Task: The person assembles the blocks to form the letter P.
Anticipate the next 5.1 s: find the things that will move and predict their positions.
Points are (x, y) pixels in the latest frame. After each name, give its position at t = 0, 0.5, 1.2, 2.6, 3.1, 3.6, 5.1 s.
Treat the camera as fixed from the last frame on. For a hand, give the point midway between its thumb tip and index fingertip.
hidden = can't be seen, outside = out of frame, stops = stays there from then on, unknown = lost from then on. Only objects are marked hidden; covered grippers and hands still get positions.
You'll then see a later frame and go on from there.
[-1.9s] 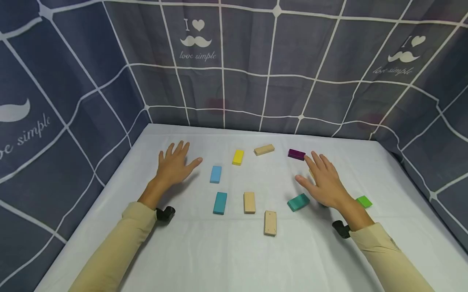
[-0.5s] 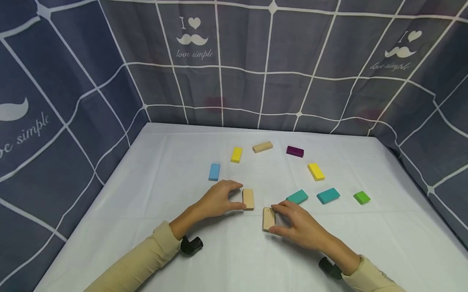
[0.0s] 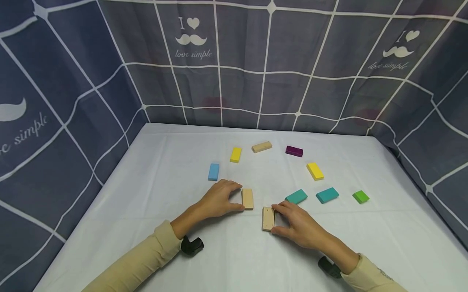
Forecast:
plain wooden block: (268, 219) (268, 219) (264, 231) (264, 235) stops
plain wooden block: (248, 199) (248, 199) (248, 199) (260, 211) stops
left hand: (242, 200) (243, 201) (243, 201) (254, 215) (255, 213) (256, 213) (219, 201)
right hand: (270, 221) (270, 221) (265, 234) (265, 237) (265, 233) (263, 226) (261, 228)

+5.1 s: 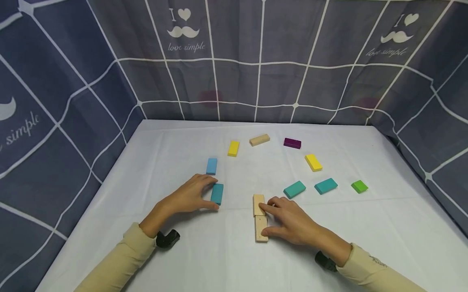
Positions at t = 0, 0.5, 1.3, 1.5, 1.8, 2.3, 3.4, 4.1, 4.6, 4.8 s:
teal block: (217, 194) (218, 194) (240, 183) (250, 180) (256, 181) (258, 184) stops
left hand: (216, 196) (214, 196) (238, 185) (247, 182) (254, 183) (254, 184) (254, 185) (224, 159) (210, 166) (211, 165)

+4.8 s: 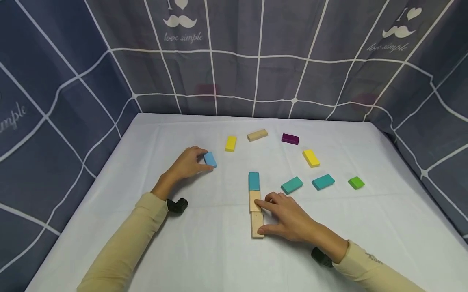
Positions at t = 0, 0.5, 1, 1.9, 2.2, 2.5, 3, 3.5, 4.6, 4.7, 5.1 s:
light blue block: (210, 159) (233, 161) (252, 162) stops
yellow block: (231, 144) (231, 144) (231, 144) (231, 144) (231, 144) (231, 144) (231, 144) (231, 143) (252, 148) stops
left hand: (208, 161) (231, 162) (251, 163) (251, 164) (251, 164) (251, 163) (232, 141) (229, 142) (251, 148) stops

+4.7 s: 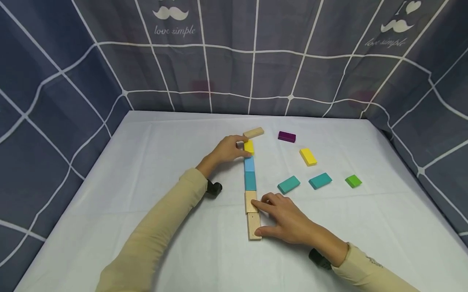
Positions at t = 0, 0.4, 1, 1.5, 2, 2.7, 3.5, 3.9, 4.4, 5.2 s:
left hand: (248, 147) (249, 147) (252, 148) (250, 150) (249, 165) (251, 183) unknown

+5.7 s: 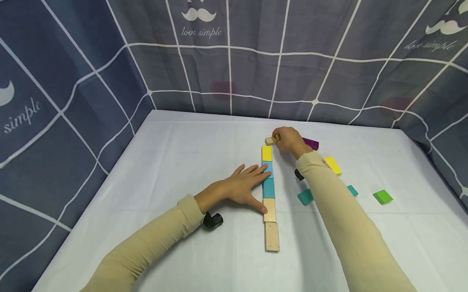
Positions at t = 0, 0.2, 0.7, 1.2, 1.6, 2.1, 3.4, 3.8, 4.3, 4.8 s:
plain wooden block: (272, 140) (274, 140) (280, 148) (279, 149) (281, 148) stops
purple block: (312, 144) (312, 144) (312, 144) (312, 144) (312, 144) (312, 144) (309, 144) (305, 149) stops
teal block: (353, 191) (353, 191) (353, 191) (353, 191) (353, 191) (353, 191) (353, 191) (346, 196) stops
right hand: (275, 139) (278, 139) (282, 149) (280, 149) (282, 146) (302, 141) (311, 145) (308, 149) stops

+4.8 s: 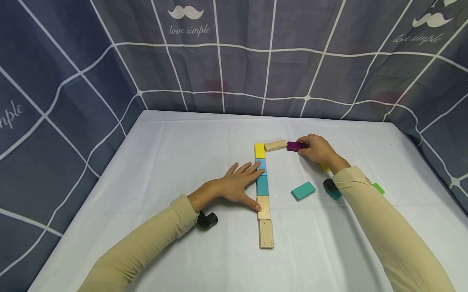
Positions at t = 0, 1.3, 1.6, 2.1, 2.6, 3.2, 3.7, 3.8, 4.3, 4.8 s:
yellow block: (324, 167) (323, 158) (323, 159) (313, 157) stops
right hand: (298, 147) (323, 160) (324, 160) (313, 158) (311, 159) (314, 158) (315, 157) (314, 157) (322, 161) (336, 180)

